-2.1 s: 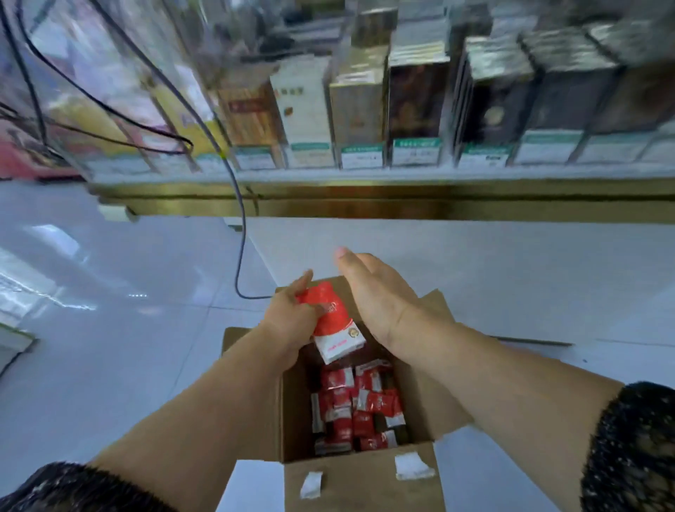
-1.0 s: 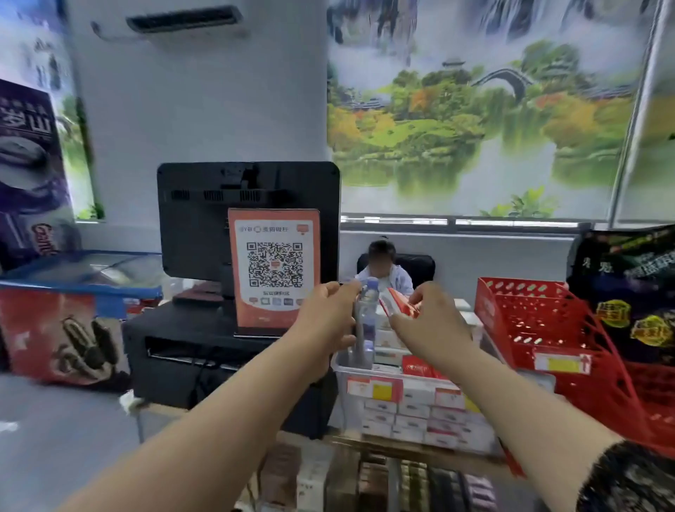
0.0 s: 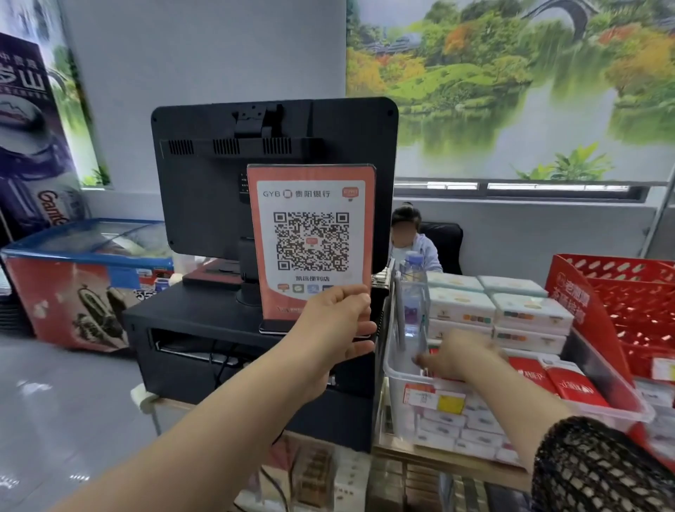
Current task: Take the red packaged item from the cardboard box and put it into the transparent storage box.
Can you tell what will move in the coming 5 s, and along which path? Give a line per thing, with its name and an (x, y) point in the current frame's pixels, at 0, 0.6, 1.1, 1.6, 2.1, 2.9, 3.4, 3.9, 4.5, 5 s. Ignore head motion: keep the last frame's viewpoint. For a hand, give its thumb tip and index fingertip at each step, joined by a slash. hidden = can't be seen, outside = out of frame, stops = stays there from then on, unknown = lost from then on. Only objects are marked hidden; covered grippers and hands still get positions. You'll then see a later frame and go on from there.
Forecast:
red and white tissue pack: (430, 360) hidden hidden hidden hidden hidden hidden hidden (460, 370) (460, 370)
red and white tissue pack: outside outside outside outside outside outside outside outside (580, 319) (553, 355)
left hand: (362, 291)/(370, 287) (370, 412)/(380, 420) outside outside outside outside outside (411, 509)/(409, 473) (498, 295)/(474, 271) (429, 313)/(432, 304)
right hand: (413, 352)/(454, 345) (449, 367)/(423, 371) outside outside outside outside outside outside/(419, 471) (562, 320)/(589, 302) (556, 360)/(568, 339)

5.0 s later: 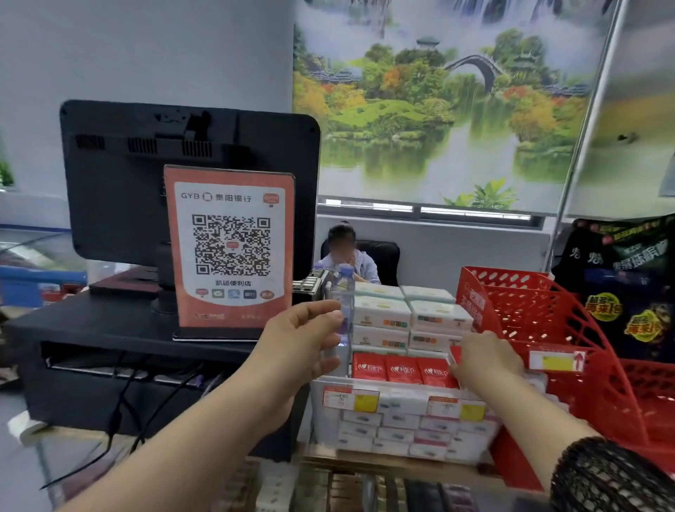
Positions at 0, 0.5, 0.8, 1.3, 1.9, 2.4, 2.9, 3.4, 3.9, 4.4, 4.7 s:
red and white tissue pack: (458, 354) (472, 366) (482, 374) stops
red and white tissue pack: outside outside outside outside outside outside outside outside outside outside (413, 410)
left hand: (338, 312)/(342, 303) (333, 320)/(335, 315) (280, 431)/(282, 433) outside outside outside outside outside outside (343, 484)/(346, 501) (371, 342)/(377, 375)
right hand: (458, 357)/(468, 338) (422, 286)/(423, 293) (350, 391)/(326, 374) outside outside outside outside outside outside outside/(347, 484) (376, 420)/(402, 373)

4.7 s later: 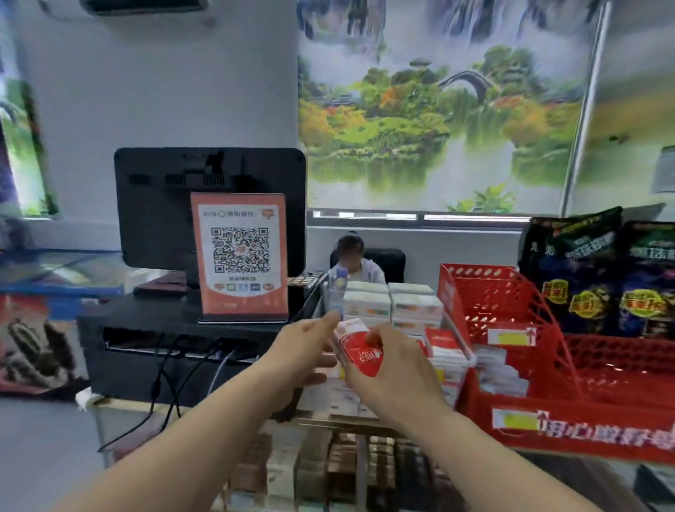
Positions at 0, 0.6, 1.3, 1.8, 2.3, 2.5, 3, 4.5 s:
red and white tissue pack: (360, 347) (406, 337) (404, 355) (403, 376) stops
left hand: (338, 309)/(344, 334) (284, 262)/(294, 266) (301, 292)/(310, 304) (253, 432)/(268, 441) outside outside outside outside
right hand: (340, 360)/(362, 332) (389, 326)/(416, 312) (376, 304)/(406, 304) (296, 396)/(274, 401) outside outside outside outside

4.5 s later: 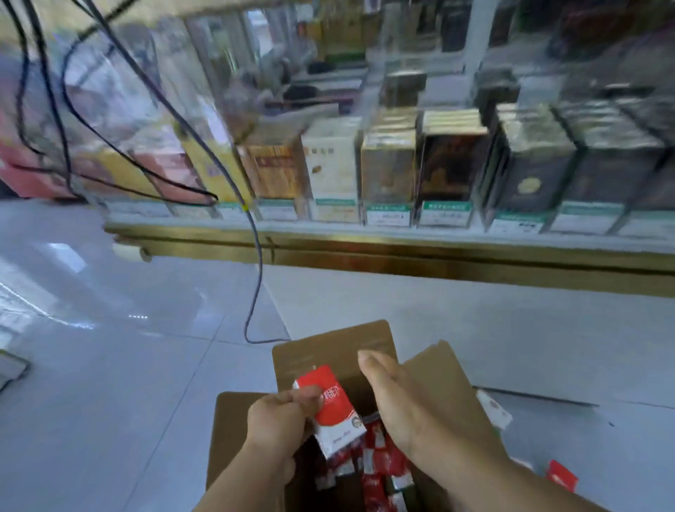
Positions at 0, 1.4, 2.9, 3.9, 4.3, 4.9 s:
red and white tissue pack: (330, 410) hidden outside stops

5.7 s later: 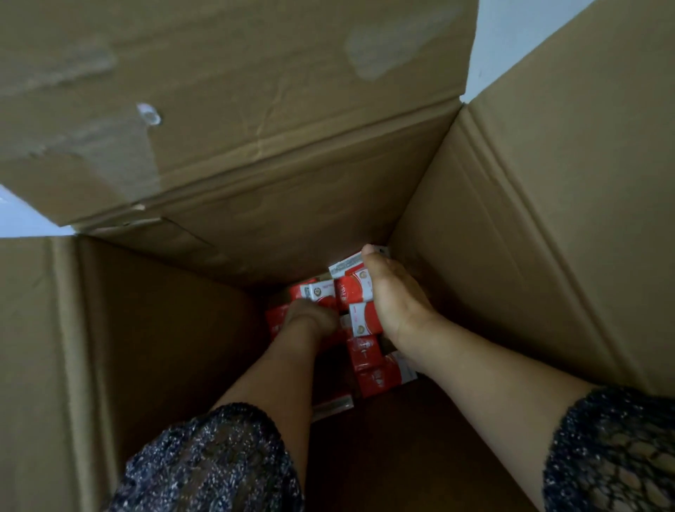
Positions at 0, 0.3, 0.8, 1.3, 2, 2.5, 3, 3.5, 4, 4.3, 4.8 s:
left hand: (349, 314)/(336, 315) (349, 289)/(324, 296) unknown
right hand: (365, 240)/(359, 259) (363, 213)/(358, 235) unknown

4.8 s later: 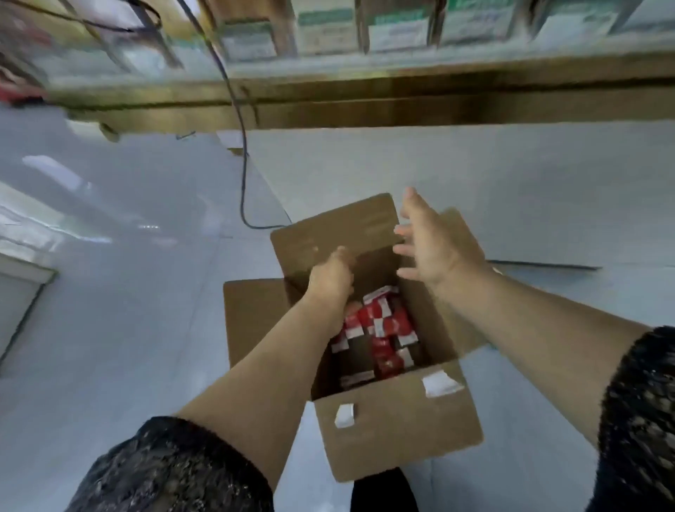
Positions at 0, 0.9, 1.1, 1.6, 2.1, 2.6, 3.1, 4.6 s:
red and white tissue pack: (374, 310) (375, 309) (374, 310) (374, 310) (382, 309) (361, 296) (306, 22) hidden
left hand: (342, 249)/(360, 263) (378, 305)/(390, 313) (382, 305)/(395, 313) (386, 313)/(393, 314) (375, 304)/(374, 304) (349, 294)/(335, 277) (269, 68)/(286, 18) unknown
right hand: (402, 176)/(390, 204) (394, 273)/(384, 290) (393, 274)/(384, 288) (392, 275)/(383, 288) (383, 268)/(375, 283) (378, 215)/(368, 230) outside unknown

